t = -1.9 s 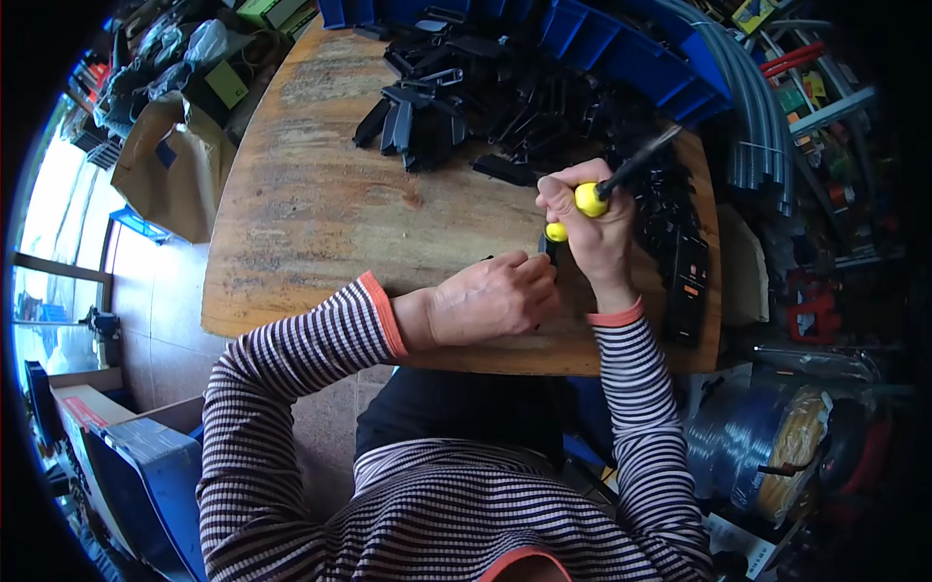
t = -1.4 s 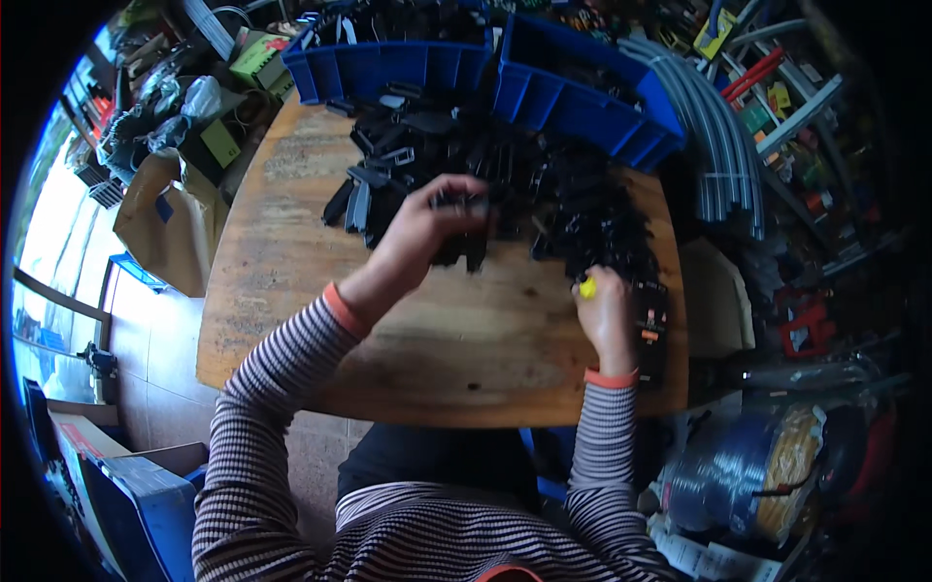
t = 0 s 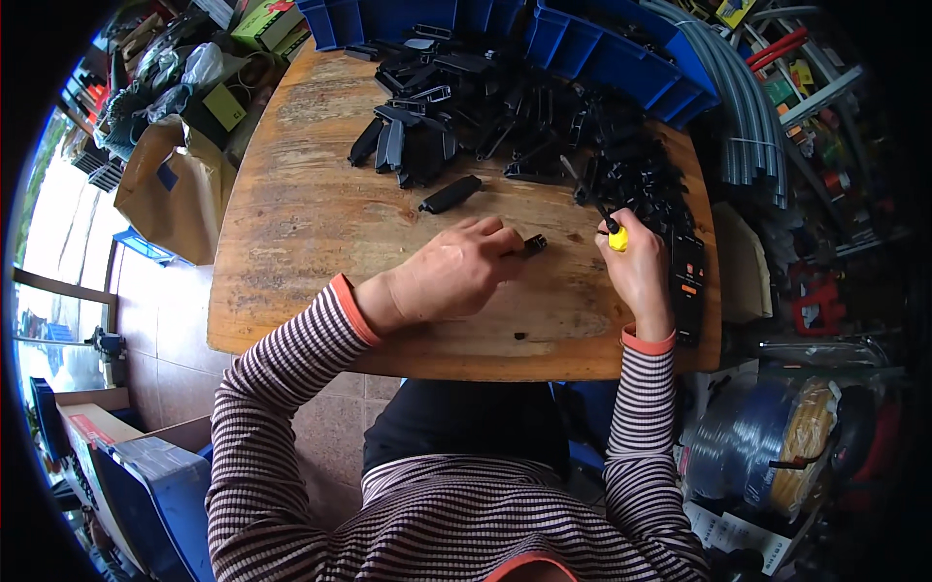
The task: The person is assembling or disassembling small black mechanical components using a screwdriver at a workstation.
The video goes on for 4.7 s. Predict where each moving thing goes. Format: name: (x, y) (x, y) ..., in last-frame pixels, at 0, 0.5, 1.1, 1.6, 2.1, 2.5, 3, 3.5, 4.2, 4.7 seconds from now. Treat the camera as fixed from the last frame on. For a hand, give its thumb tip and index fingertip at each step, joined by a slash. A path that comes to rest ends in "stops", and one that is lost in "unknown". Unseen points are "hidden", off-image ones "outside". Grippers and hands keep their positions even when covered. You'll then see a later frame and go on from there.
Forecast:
yellow-handled screwdriver: (617, 237) (542, 230) (567, 180) (635, 223) (613, 226) (548, 219) (499, 225) (620, 172) (628, 210) (644, 210)
black plastic housing: (524, 249) (507, 235) (514, 241) (480, 215) hidden hidden hidden hidden hidden hidden
black plastic housing: (450, 194) (450, 194) (450, 194) (483, 210) (517, 228) (504, 246) (501, 256) (504, 249) (515, 241) hidden
left hand: (497, 282)/(526, 264) (485, 289)/(511, 267) (487, 298)/(513, 278) (478, 243)/(493, 215) (507, 247)/(508, 218) (485, 259)/(499, 238) (473, 275)/(475, 265) (473, 282)/(491, 265) (506, 245)/(513, 229) (509, 150)/(516, 120)
right hand: (600, 237)/(610, 225) (524, 227)/(530, 217) (529, 163)/(539, 158) (614, 217)/(626, 207) (584, 222)/(596, 215) (527, 214)/(533, 205) (504, 216)/(501, 206) (585, 139)/(590, 143) (612, 212)/(622, 203) (627, 212)/(636, 198)

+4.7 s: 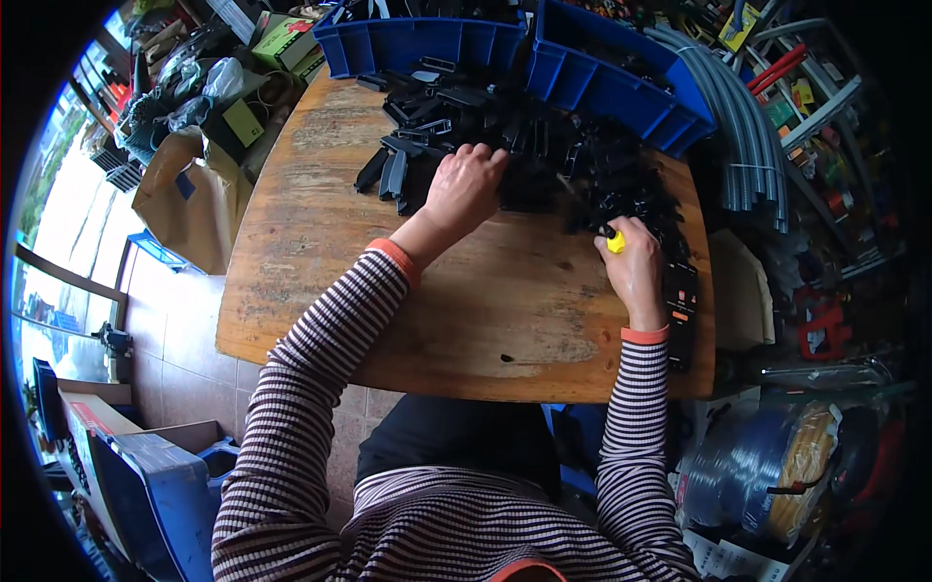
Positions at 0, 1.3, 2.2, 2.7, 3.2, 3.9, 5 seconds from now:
yellow-handled screwdriver: (615, 242) (542, 266) (525, 266) (498, 269) (481, 267) (559, 196) (643, 257)
black plastic housing: hidden (518, 315) (497, 280) (485, 278) (475, 287) (476, 273) hidden
left hand: (490, 187)/(497, 159) (493, 334)/(498, 319) (479, 323)/(499, 303) (469, 317)/(483, 301) (460, 323)/(469, 310) (458, 324)/(475, 303) (631, 94)/(624, 86)
right hand: (598, 243)/(607, 230) (519, 260)/(530, 252) (518, 262)/(521, 253) (499, 263)/(496, 255) (488, 263)/(486, 256) (469, 205)/(477, 202) (633, 258)/(636, 244)

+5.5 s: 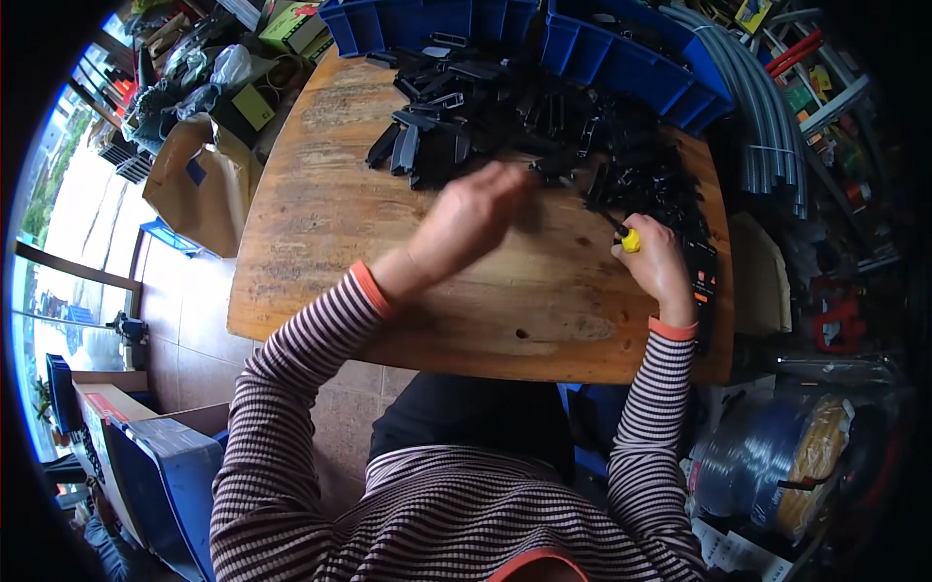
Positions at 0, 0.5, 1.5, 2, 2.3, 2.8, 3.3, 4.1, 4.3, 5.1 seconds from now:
yellow-handled screwdriver: (629, 239) (617, 244) (520, 237) (507, 246) (515, 240) (649, 194) (623, 241) (604, 245) (587, 251) (477, 249)
black plastic housing: hidden hidden hidden hidden hidden hidden hidden (515, 256) (490, 261) (466, 272)
left hand: (512, 206)/(538, 182) (469, 235)/(505, 217) (479, 285)/(500, 264) (476, 289)/(479, 276) (470, 296)/(480, 280) (502, 289)/(522, 276) (505, 188)/(513, 167) (507, 254)/(525, 221) (478, 302)/(496, 270) (450, 297)/(463, 281)
right hand: (618, 246)/(625, 227) (603, 254)/(611, 238) (508, 233)/(509, 224) (506, 242)/(500, 233) (505, 232)/(505, 221) (613, 184)/(622, 188) (609, 244)/(616, 236) (590, 245)/(600, 239) (570, 249)/(581, 243) (477, 245)/(474, 234)

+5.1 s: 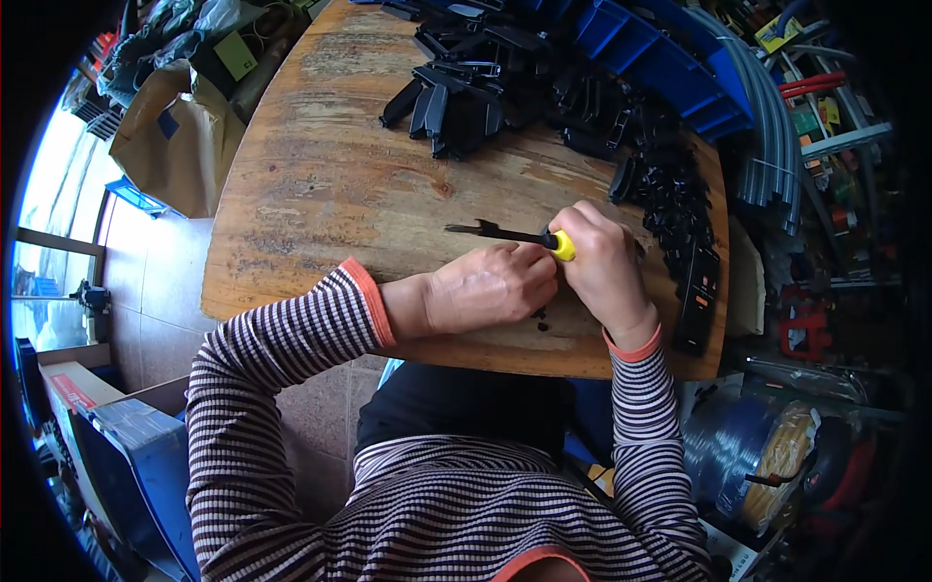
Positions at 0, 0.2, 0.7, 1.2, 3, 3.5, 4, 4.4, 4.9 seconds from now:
yellow-handled screwdriver: (561, 244) (571, 242) (708, 221) (679, 262) (704, 222) (716, 222) (727, 231) (749, 241) (674, 255)
black plastic housing: hidden hidden hidden hidden (570, 269) (633, 256) hidden hidden hidden
left hand: (519, 295)/(538, 279) (519, 297)/(525, 286) (556, 298)/(577, 287) (492, 150)/(493, 131) (546, 302)/(572, 278) (632, 251)/(658, 241) (797, 49)/(790, 33) (712, 159)/(720, 137) (605, 306)/(633, 295)
right hand: (559, 240)/(561, 227) (558, 232)/(570, 226) (684, 198)/(686, 196) (664, 259)/(677, 250) (624, 213)/(633, 206) (704, 211)/(714, 204) (720, 233)/(731, 221) (735, 230)/(745, 229) (655, 245)/(665, 238)

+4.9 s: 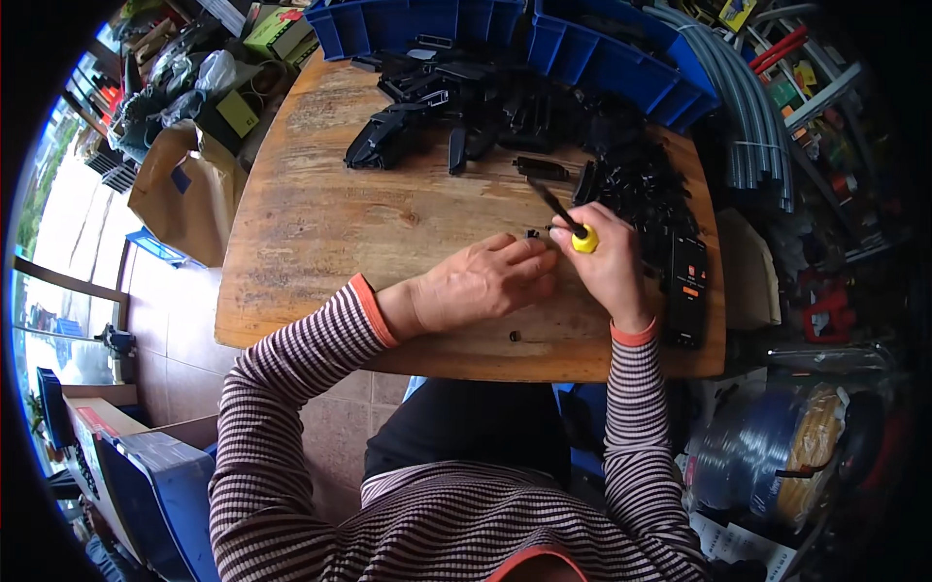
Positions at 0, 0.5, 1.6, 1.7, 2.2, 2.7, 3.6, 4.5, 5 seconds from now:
yellow-handled screwdriver: (584, 237) (522, 244) (608, 229) (613, 230) (566, 227) (510, 231) (639, 253) (564, 206) (492, 204)
black plastic housing: (533, 237) (504, 245) hidden hidden hidden hidden hidden hidden hidden
black plastic housing: hidden hidden hidden hidden (501, 258) (484, 240) (472, 147) hidden hidden
black plastic housing: hidden hidden hidden hidden hidden hidden hidden (497, 227) (452, 223)
left hand: (519, 296)/(547, 282) (485, 295)/(503, 280) (432, 140)/(428, 116) (437, 136)/(437, 110) (487, 258)/(511, 245) (474, 270)/(479, 261) (471, 164)/(475, 143) (478, 263)/(497, 253) (437, 259)/(446, 240)
right hand: (562, 231)/(569, 222) (519, 234)/(517, 224) (592, 235)/(597, 220) (594, 234)/(601, 220) (542, 221)/(549, 212) (502, 220)/(500, 211) (621, 256)/(635, 246) (541, 203)/(545, 195) (474, 202)/(473, 189)

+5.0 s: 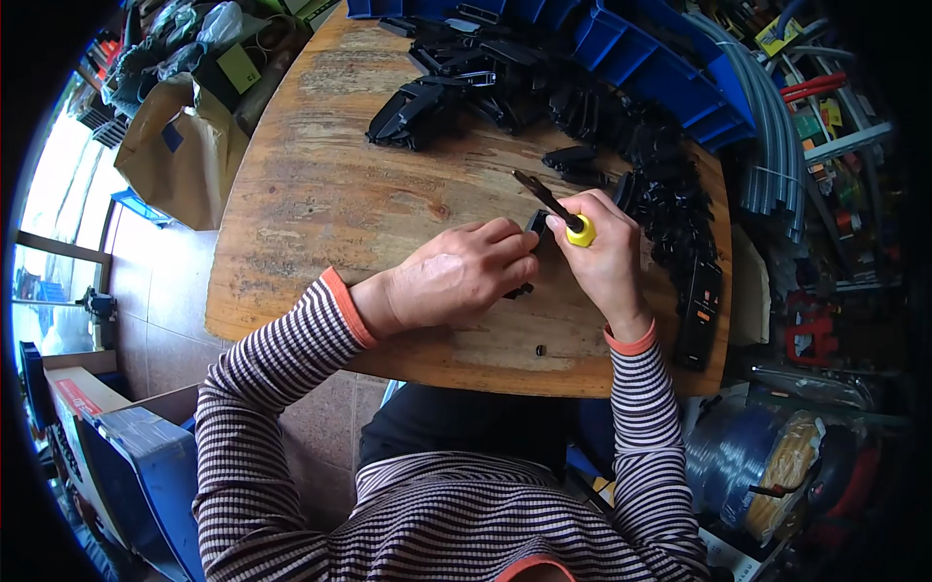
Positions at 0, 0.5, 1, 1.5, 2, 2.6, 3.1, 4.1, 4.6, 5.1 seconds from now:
yellow-handled screwdriver: (580, 230) (545, 226) (586, 186) (700, 277) (709, 272) (693, 299) (659, 288) (629, 222) (689, 246) (683, 244)
black plastic housing: (532, 244) (513, 246) (527, 261) (713, 120) hidden hidden hidden hidden hidden hidden
black plastic housing: hidden hidden hidden hidden hidden (576, 303) (588, 271) (567, 274) hidden hidden
black plastic housing: hidden hidden hidden hidden hidden (533, 174) (533, 174) (533, 174) (557, 184) (566, 294)
left hand: (508, 285)/(523, 265) (492, 296)/(507, 272) (504, 301)/(527, 275) (702, 130)/(715, 110) (688, 176)/(686, 173) (571, 300)/(583, 278) (552, 315)/(590, 291) (534, 325)/(562, 309) (567, 199)/(588, 187) (559, 345)/(590, 335)
right hand: (557, 222)/(561, 208) (535, 223)/(535, 210) (559, 157)/(564, 154) (692, 278)/(701, 265) (705, 276)/(715, 266) (673, 300)/(688, 291) (638, 279)/(652, 273) (599, 201)/(606, 199) (673, 248)/(685, 239) (669, 245)/(683, 237)

